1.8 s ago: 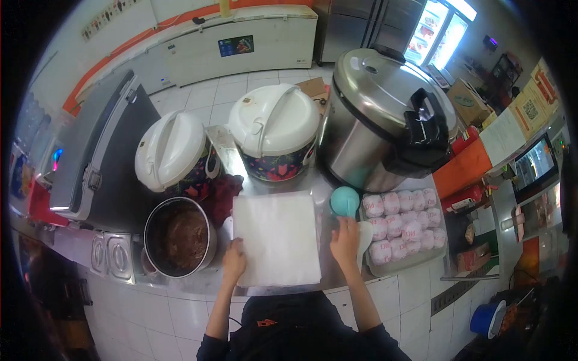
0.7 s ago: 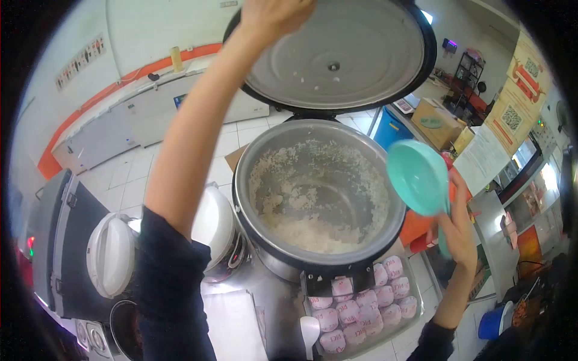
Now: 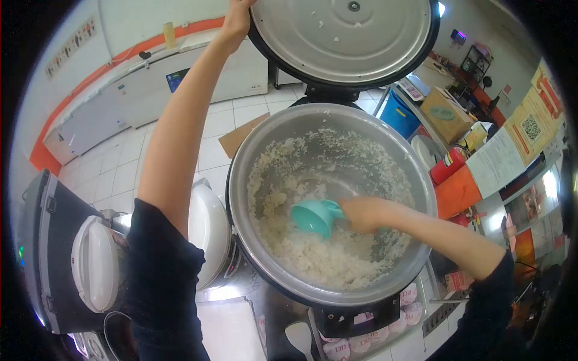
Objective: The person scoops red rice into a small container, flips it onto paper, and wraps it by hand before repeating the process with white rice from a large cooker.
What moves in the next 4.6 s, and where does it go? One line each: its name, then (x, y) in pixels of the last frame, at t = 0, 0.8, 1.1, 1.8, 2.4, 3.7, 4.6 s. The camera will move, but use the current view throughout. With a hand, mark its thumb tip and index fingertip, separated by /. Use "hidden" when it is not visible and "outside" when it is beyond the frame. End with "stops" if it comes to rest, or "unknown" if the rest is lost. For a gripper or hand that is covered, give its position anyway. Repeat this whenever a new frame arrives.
teal plastic rice scoop: (316, 217) (311, 220) (315, 226) (338, 256) (392, 195) (423, 184) (420, 173)
white rice paddle: (300, 338) (300, 338) (300, 338) (300, 338) (308, 340) (292, 312) (385, 131)
molded portion of white rice: hidden hidden hidden (332, 261) (368, 184) (397, 153) (398, 150)
left hand: outside (253, 79)/(222, 41) (317, 306)/(242, 257) (331, 299)/(258, 258) outside/(329, 353) (303, 343)/(292, 325) (351, 231)/(347, 219)
right hand: (352, 220)/(345, 201) (355, 228)/(344, 211) (361, 240)/(348, 218) (383, 258)/(363, 235) (416, 245)/(408, 233) (411, 218)/(409, 222) (399, 219)/(405, 198)

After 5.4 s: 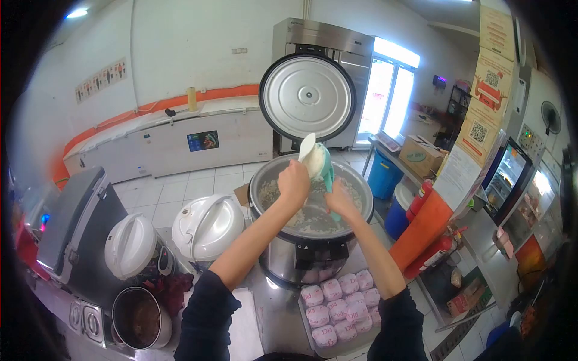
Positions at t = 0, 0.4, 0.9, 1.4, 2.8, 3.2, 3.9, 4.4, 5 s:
teal plastic rice scoop: (323, 168) (333, 158) (346, 145) (272, 262) (283, 317) stops
white rice paddle: (307, 147) (302, 166) (300, 189) (175, 314) stops
white wrapping paper sheet: (242, 323) (242, 323) (242, 323) (242, 323) (221, 327) (219, 326) (225, 324) stops
molded portion of white rice: (315, 161) (328, 152) (340, 138) (221, 273) (182, 332) stops
left hand: (302, 169)/(297, 170) (288, 184)/(283, 183) (284, 203)/(279, 195) (191, 317)/(190, 315) (194, 350)/(194, 349) (195, 350)/(194, 345) (193, 337)/(194, 337) outside/(219, 345) unknown
right hand: (327, 191)/(334, 179) (328, 178)/(330, 177) (341, 163)/(342, 165) (277, 289)/(267, 289) (215, 358)/(215, 350) (221, 348)/(218, 345) (240, 334)/(242, 334) (219, 308)/(217, 300) (215, 302)/(213, 300)

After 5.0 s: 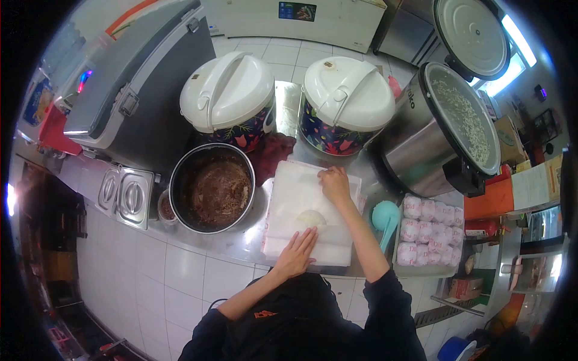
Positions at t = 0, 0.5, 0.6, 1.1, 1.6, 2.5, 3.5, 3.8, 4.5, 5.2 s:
white wrapping paper sheet: (312, 208) (314, 222) (314, 221) (309, 220) (310, 227) (310, 220) (289, 214) (201, 179) (151, 122) (116, 79)
molded portion of white rice: (311, 221) hidden hidden hidden hidden (314, 216) (276, 212) (118, 174) (83, 124) (97, 83)
gray cooler box lid: (126, 68) (126, 68) (126, 68) (126, 68) (126, 68) (126, 68) (126, 68) (126, 68) (120, 71) (96, 34)
right hand: (322, 181)/(322, 177) (322, 239)/(319, 234) (319, 239)/(317, 234) (318, 241)/(316, 235) (319, 243)/(316, 236) (330, 215)/(329, 210) (287, 219)/(297, 195) (196, 183)/(212, 148) (139, 113)/(159, 92) (101, 74)/(116, 63)

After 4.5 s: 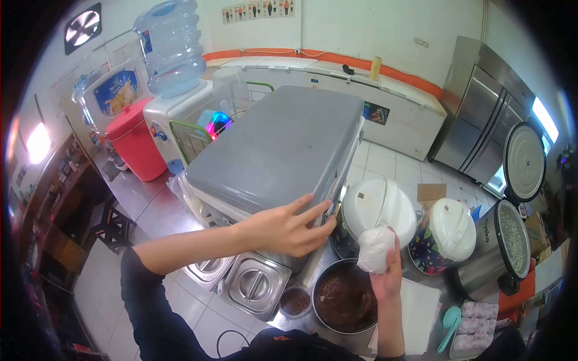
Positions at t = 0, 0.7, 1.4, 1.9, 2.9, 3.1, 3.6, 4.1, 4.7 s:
teal plastic rice scoop: (452, 320) (452, 320) (452, 320) (452, 318) (528, 232) (507, 236) (492, 234) (497, 235) (481, 253)
white rice paddle: hidden hidden hidden hidden (493, 245) (502, 207) (474, 225) stops
white wrapping paper sheet: (377, 249) (283, 157) hidden hidden hidden hidden hidden hidden hidden
molded portion of white rice: (377, 249) (283, 157) hidden hidden hidden hidden hidden hidden hidden
gray cooler box lid: (280, 146) (266, 80) (287, 149) (292, 138) stops
left hand: (311, 231)/(319, 226) (224, 101)/(230, 86) (315, 230)/(318, 223) (460, 292)/(466, 286) (503, 230)/(502, 229) (507, 224)/(509, 218) (492, 251)/(487, 242) stops
right hand: (393, 247)/(390, 225) (276, 143)/(285, 137) (395, 240)/(389, 219) (447, 333)/(456, 331) (536, 245)/(537, 238) (515, 242)/(515, 235) (503, 237)/(500, 229) (507, 237)/(506, 232) (495, 260)/(489, 250)

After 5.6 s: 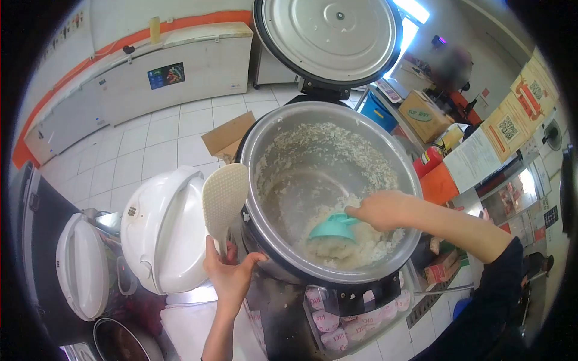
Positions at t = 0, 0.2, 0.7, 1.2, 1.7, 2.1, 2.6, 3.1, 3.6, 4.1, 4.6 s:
teal plastic rice scoop: (334, 231) (327, 244) (369, 191) (401, 169) (433, 185) (384, 297) (211, 358) (290, 330) (285, 333) stops
white rice paddle: (225, 200) (229, 202) (335, 176) (397, 149) (381, 193) (238, 298) (166, 333) stops
white wrapping paper sheet: (208, 332) (208, 332) (208, 332) (208, 332) (208, 332) (208, 332) (208, 332) (219, 341) (216, 342) (214, 339) (219, 342)
molded portion of white rice: (332, 246) (324, 253) (359, 207) (415, 161) (464, 209) outside outside outside stops
left hand: (261, 248)/(230, 232) (261, 249)/(233, 233) (263, 243)/(263, 229) (374, 202)/(369, 201) (361, 253)/(355, 246) outside outside outside outside outside outside
right hand: (376, 223)/(353, 208) (371, 236)/(348, 222) (403, 225)/(380, 202) (403, 217)/(403, 201) (431, 235)/(431, 227) (383, 356)/(368, 350) outside (292, 355)/(299, 344) outside outside outside

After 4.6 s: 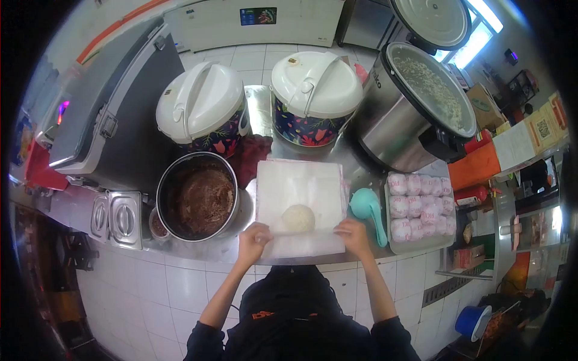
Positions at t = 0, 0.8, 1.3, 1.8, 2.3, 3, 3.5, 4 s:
white wrapping paper sheet: (300, 209) (298, 202) (297, 203) (300, 221) (298, 221) (281, 215) (290, 222) (293, 224)
left hand: (270, 235)/(269, 232) (306, 241)/(305, 216) (308, 241)/(305, 215) (293, 242)/(288, 224) (288, 239)/(290, 223) (274, 208)/(273, 206) (276, 210)/(276, 202) (285, 233)/(283, 222)
right hand: (338, 230)/(335, 227) (306, 184)/(303, 174) (304, 182)/(303, 179) (310, 224)/(309, 222) (312, 233)/(310, 221) (316, 210)/(315, 198) (314, 209)/(316, 202) (316, 212)/(316, 210)

